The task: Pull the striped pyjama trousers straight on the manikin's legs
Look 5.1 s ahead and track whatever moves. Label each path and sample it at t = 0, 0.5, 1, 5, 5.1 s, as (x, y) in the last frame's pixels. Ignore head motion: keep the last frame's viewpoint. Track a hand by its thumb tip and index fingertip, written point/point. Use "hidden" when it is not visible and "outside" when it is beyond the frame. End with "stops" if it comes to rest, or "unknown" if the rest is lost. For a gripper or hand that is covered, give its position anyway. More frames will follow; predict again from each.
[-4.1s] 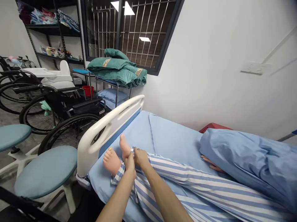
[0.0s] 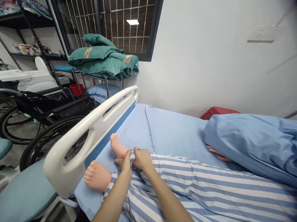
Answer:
manikin leg in striped pyjama trousers: (195, 172) (200, 179) hidden outside outside
manikin leg in striped pyjama trousers: (195, 214) (195, 214) (195, 214) outside (191, 218)
left hand: (131, 150)/(121, 154) (131, 150)/(117, 156) (245, 105)/(163, 87) outside/(102, 221) (105, 217)/(97, 202)
right hand: (135, 162)/(135, 153) (134, 165)/(135, 153) (197, 126)/(192, 115) (124, 212)/(126, 187) (121, 209)/(123, 187)

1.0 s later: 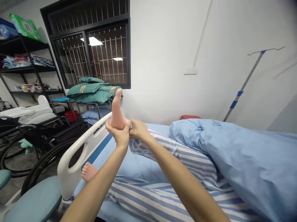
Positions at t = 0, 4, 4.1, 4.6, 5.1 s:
manikin leg in striped pyjama trousers: (169, 149) (150, 167) stops
manikin leg in striped pyjama trousers: (160, 202) (156, 197) (156, 195) (171, 204) (168, 186)
left hand: (130, 121)/(109, 119) (98, 220)/(95, 208) (97, 201)/(91, 198) (97, 158)/(92, 154) (118, 120)/(106, 108)
right hand: (128, 129)/(130, 126) (110, 194)/(111, 179) (108, 194)/(110, 181) (106, 178)/(108, 165) unknown

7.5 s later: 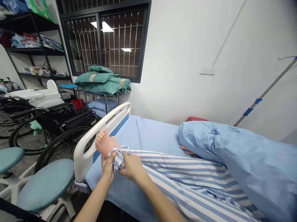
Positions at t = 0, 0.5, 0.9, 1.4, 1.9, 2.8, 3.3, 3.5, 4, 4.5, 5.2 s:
manikin leg in striped pyjama trousers: (172, 163) (172, 163) (172, 163) (172, 163) (172, 163) (172, 163) (172, 163) (172, 163) (172, 163) (170, 158) (173, 154)
manikin leg in striped pyjama trousers: (179, 194) (166, 193) (171, 199) outside (243, 220) (171, 198) (173, 198) (173, 195) (172, 197) (170, 196) (170, 196)
left hand: (116, 151)/(112, 148) (114, 167)/(111, 165) (114, 166)/(111, 164) (178, 119)/(143, 108) (149, 128)/(128, 119) (112, 169)/(109, 171) (112, 166)/(110, 170) (112, 163)/(108, 168) (109, 173)/(105, 178) (137, 157)/(140, 152) (128, 149)/(131, 145)
right hand: (122, 170)/(124, 158) (120, 183)/(121, 171) (119, 182)/(120, 171) (169, 146)/(169, 134) (148, 149)/(150, 138) (119, 186)/(121, 174) (118, 181)/(121, 170) (120, 177)/(122, 165) (123, 178)/(126, 169) (164, 182)/(164, 180) (163, 181)/(159, 176)

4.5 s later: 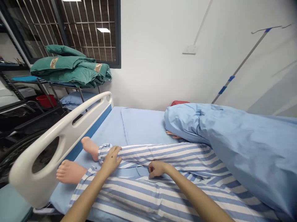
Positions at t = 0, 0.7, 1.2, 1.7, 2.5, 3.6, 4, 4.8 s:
manikin leg in striped pyjama trousers: (155, 154) (158, 148) (162, 148) (169, 134) (173, 131) (159, 141) (182, 130) (175, 131)
left hand: (118, 158)/(122, 150) (108, 150)/(112, 143) (107, 148)/(112, 139) (126, 154)/(126, 148) (132, 155)/(131, 149) (117, 155)/(116, 150) (141, 156)/(137, 150) (135, 156)/(132, 149)
right hand: (151, 178)/(151, 175) (150, 177)/(147, 172) (148, 161)/(145, 159) unknown

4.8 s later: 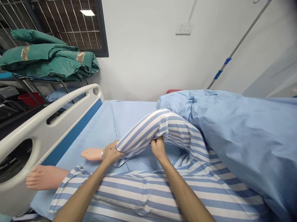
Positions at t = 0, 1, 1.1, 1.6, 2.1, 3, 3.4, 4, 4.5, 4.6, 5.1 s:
manikin leg in striped pyjama trousers: (162, 122) (143, 147) (143, 146) (162, 122) (167, 118) (143, 142) (142, 147) (141, 149) (139, 149) (139, 149) (134, 150)
left hand: (122, 152)/(120, 145) (96, 157)/(99, 151) (97, 156)/(99, 151) (122, 151)/(119, 144) (130, 150)/(126, 144) (95, 156)/(95, 150) (94, 156)/(95, 150) (95, 156)/(96, 149) (94, 155)/(96, 148) (93, 155)/(97, 147) (90, 186)/(92, 175)
right hand: (153, 139)/(151, 135) (133, 164)/(136, 170) (133, 162)/(136, 168) (147, 140)/(146, 138) (153, 138)/(155, 134) (133, 152)/(132, 156) (134, 170)/(132, 171) (138, 143)/(137, 143) (135, 146)/(132, 139) (135, 147)/(132, 141) (136, 149)/(133, 141)

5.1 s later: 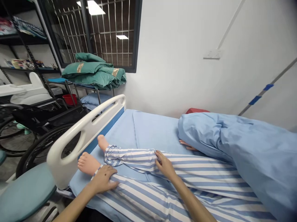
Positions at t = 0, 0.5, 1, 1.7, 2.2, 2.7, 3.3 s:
manikin leg in striped pyjama trousers: (155, 161) (156, 161) (159, 161) (159, 166) stops
manikin leg in striped pyjama trousers: (165, 204) (164, 199) (164, 201) (167, 215) stops
left hand: (116, 181)/(117, 172) (111, 191)/(117, 176) (110, 185)/(116, 173) (109, 179)/(115, 172) (110, 178)/(115, 172) (111, 178)/(115, 173) (110, 181)/(116, 173)
right hand: (158, 160)/(155, 152) (117, 159)/(117, 149) (120, 152)/(119, 146) outside outside outside outside

